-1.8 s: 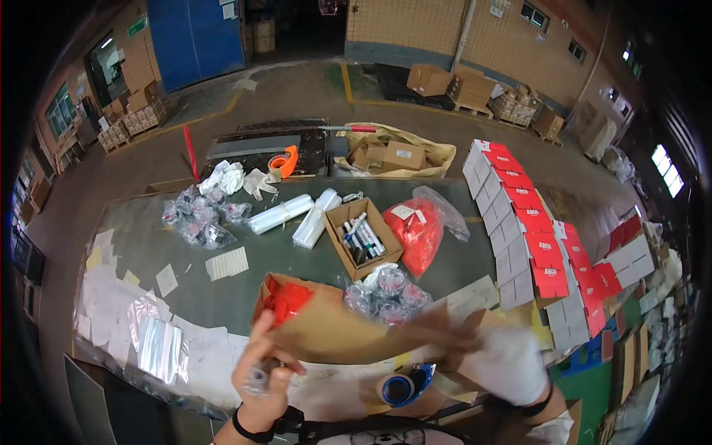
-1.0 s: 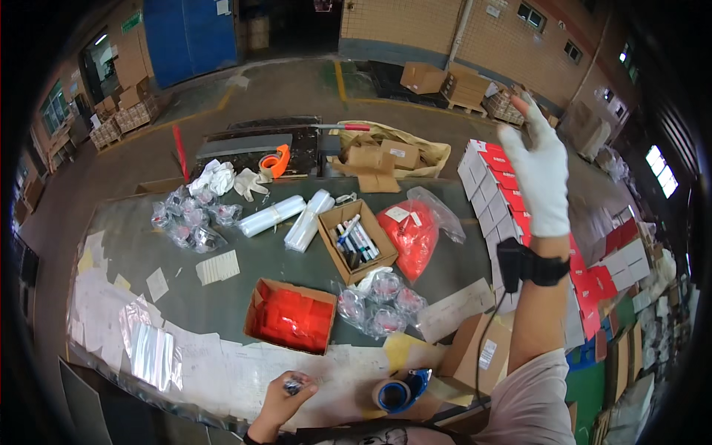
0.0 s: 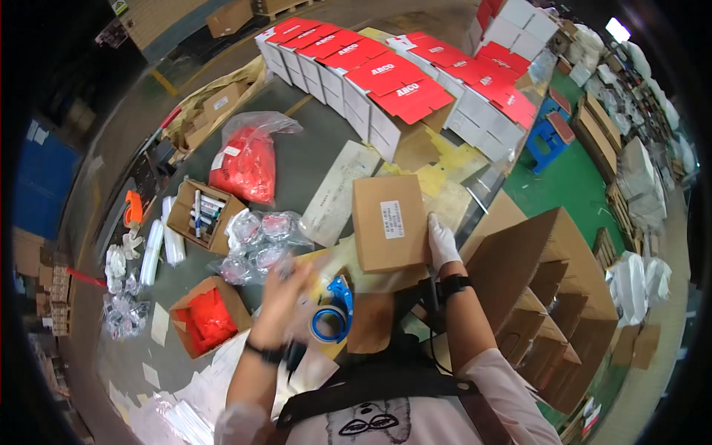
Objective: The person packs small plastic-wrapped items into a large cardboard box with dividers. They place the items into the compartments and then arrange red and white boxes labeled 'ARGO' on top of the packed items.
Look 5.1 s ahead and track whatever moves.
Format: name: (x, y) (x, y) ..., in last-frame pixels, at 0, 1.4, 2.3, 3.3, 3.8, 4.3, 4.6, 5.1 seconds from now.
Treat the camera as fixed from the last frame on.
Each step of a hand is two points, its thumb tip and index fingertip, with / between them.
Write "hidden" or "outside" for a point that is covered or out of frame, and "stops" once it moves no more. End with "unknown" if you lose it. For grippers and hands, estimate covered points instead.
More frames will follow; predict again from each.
brown cardboard box lid with white label: (390, 222) (379, 375) (304, 165) stops
bunch of plastic-wrapped metal tubes: (285, 270) (347, 344) (296, 178) (382, 232) (319, 243) (311, 271) (299, 289) (256, 331)
bunch of plastic-wrapped metal tubes: hidden hidden hidden hidden hidden (408, 207) (363, 200) (297, 270)
left hand: (311, 270)/(306, 265) (349, 373)/(352, 358) (295, 183)/(295, 175) (375, 245)/(382, 232) (315, 246)/(318, 235) (312, 266)/(317, 250) (296, 297)/(303, 268) (263, 337)/(258, 315)
right hand: (430, 214)/(425, 226) (422, 335)/(417, 330) (465, 418)/(459, 411) (428, 234)/(426, 229) (413, 225)/(409, 219) (418, 230)/(414, 220) (365, 212)/(365, 201) (301, 270)/(302, 268)

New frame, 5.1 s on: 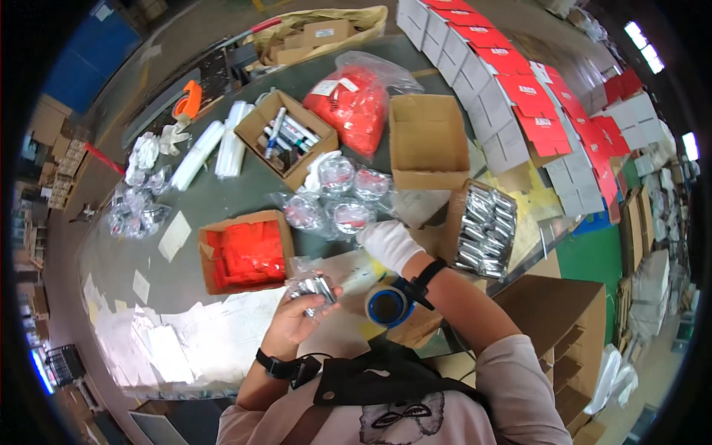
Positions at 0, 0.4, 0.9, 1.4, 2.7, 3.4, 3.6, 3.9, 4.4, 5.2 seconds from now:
bunch of plastic-wrapped metal tubes: (311, 290) (358, 294) (509, 384) (518, 340) (492, 324) (502, 331) (499, 351) (480, 346) (474, 354) (477, 332)
bunch of plastic-wrapped metal tubes: (366, 236) (488, 345) outside (546, 434) (508, 362) (509, 381) stops
left hand: (319, 300)/(319, 273) (363, 302)/(370, 279) (507, 403)/(508, 380) (524, 353)/(524, 340) (494, 338)/(496, 326) (501, 349)/(494, 337) (501, 359)/(498, 355) (482, 360)/(478, 342) (479, 356)/(469, 348) (476, 337)/(473, 330)
right hand: (371, 238)/(372, 237) (499, 332)/(484, 308) outside (549, 434)/(551, 429) (508, 360)/(504, 363) (504, 378)/(508, 381) stops

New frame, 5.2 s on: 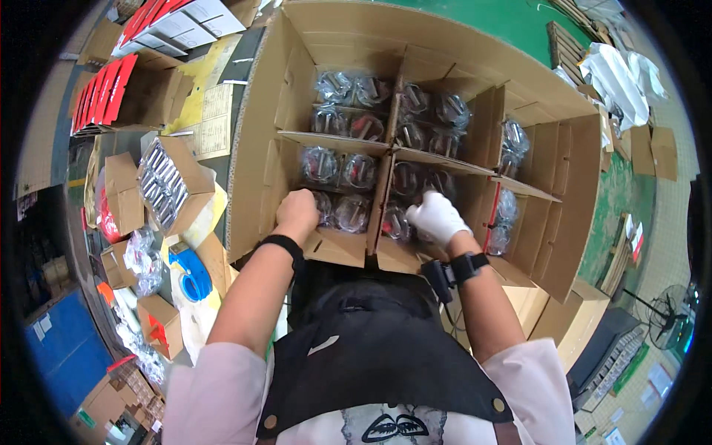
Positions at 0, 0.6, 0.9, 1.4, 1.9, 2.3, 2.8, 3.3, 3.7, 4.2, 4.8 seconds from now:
bunch of plastic-wrapped metal tubes: (424, 204) (430, 218) (410, 213) (426, 209) (495, 328) (404, 269) (326, 264) (278, 251) (488, 256) (484, 189) (510, 199)
small bunch of plastic-wrapped metal tubes: hidden hidden hidden hidden (164, 153) (154, 149) (122, 173) (267, 245) (488, 256) (484, 189) (510, 199)
left hand: (315, 212)/(307, 209) (325, 218)/(316, 216) (302, 304)/(305, 306) (150, 204)/(144, 198) (188, 168)/(175, 153) (161, 152)/(150, 147) (131, 166)/(132, 153) (249, 246)/(281, 181) (486, 262)/(450, 192) (324, 255)/(321, 238) (350, 242)/(346, 228)
right hand: (415, 209)/(424, 206) (428, 225)/(428, 225) (404, 221)/(406, 218) (439, 200)/(433, 195) (509, 317)/(515, 301) (412, 271)/(413, 254) (330, 267)/(329, 248) (250, 289)/(254, 236) (469, 265)/(472, 240) (474, 190)/(475, 186) (505, 202)/(507, 197)

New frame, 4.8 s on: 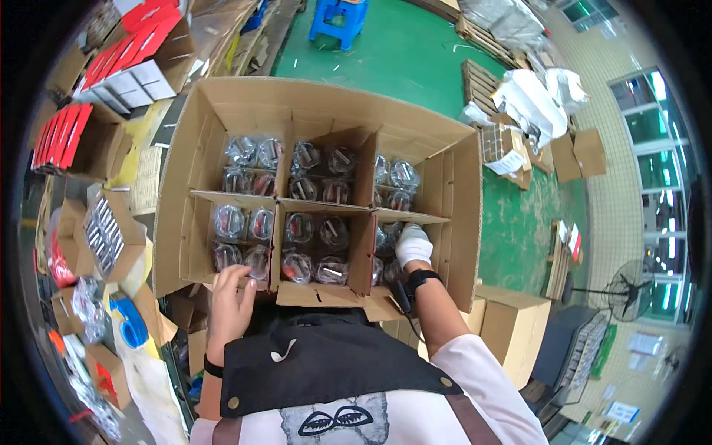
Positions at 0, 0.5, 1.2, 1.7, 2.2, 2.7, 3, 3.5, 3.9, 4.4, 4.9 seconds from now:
bunch of plastic-wrapped metal tubes: (409, 233) (393, 257) (411, 258) (404, 266) hidden hidden hidden hidden hidden hidden hidden
small bunch of plastic-wrapped metal tubes: (409, 233) (393, 257) (411, 258) (404, 266) hidden hidden hidden hidden hidden hidden hidden
red and white ARCO box: (234, 241) (234, 241) (231, 244) (233, 242) (245, 235) (247, 242) (248, 238) (250, 237) (255, 240) (247, 242) (236, 241)
left hand: (251, 284)/(247, 273) (252, 284)/(247, 273) (244, 255)/(233, 253) (262, 253)/(252, 241) (267, 243)/(257, 237) (266, 269)/(261, 242) (264, 264)/(259, 242) (258, 264)/(257, 243) (261, 270)/(262, 248) (256, 275)/(246, 249) (260, 268)/(247, 236)
right hand: (404, 236)/(406, 232) (386, 257)/(392, 262) (406, 251)/(404, 263) (402, 268)/(407, 265) (376, 278)/(383, 271) (248, 254)/(237, 223) (244, 239)/(241, 202) (242, 241)/(241, 202) (239, 252)/(239, 227) (244, 243)/(243, 217) (253, 260)/(272, 226)

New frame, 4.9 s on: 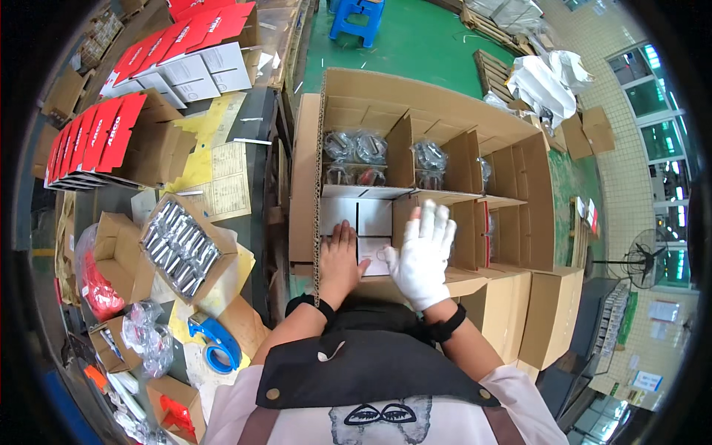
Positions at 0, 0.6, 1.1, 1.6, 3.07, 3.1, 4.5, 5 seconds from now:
red and white ARCO box: (452, 234) (452, 234) (452, 234) (452, 234) (439, 233) (440, 232) (432, 233) (435, 237)
left hand: (367, 261)/(351, 230) (345, 227)/(359, 232) (366, 277)/(338, 240) (349, 237)/(326, 216) (418, 246)/(412, 231) (418, 246)/(411, 231) (420, 258)/(417, 232) (420, 226)/(429, 234)
right hand: (391, 249)/(414, 215) (355, 231)/(386, 208) (324, 232)/(346, 209) (355, 219)/(343, 225) (434, 234)/(442, 203) (434, 232)/(443, 201) (466, 246)/(485, 221) (432, 232)/(444, 216)

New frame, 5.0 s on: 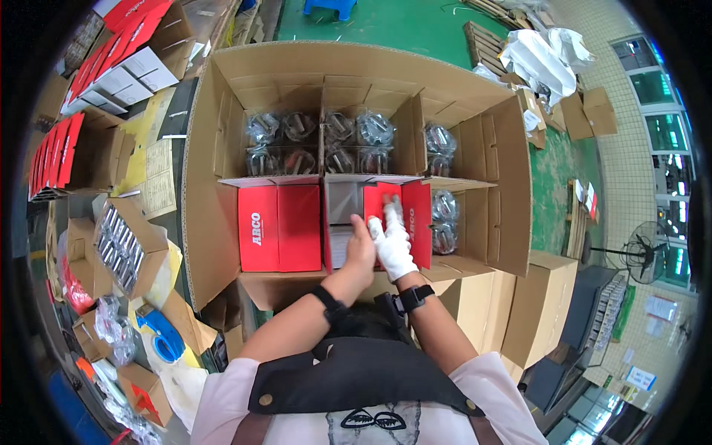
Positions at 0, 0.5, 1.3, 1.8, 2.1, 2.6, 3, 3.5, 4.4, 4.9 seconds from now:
red and white ARCO box: (458, 224) (458, 224) (458, 224) (448, 223) (449, 222) (442, 217) stops
left hand: (352, 213)/(372, 221) (323, 292)/(323, 300) (370, 231)/(354, 197) (429, 251)/(425, 241) (428, 239)/(422, 222) (421, 244)/(417, 231) (426, 247)/(426, 229) (437, 234)/(431, 221) (428, 218)/(401, 201) (437, 221)/(429, 190)
right hand: (367, 220)/(387, 199) (358, 216)/(377, 194) (457, 285)/(466, 268) (438, 214)/(437, 218) (459, 191)/(464, 163) (443, 182)/(440, 176) (443, 209)/(442, 199) (476, 218)/(484, 201) (430, 204)/(421, 204) (470, 244)/(465, 234)

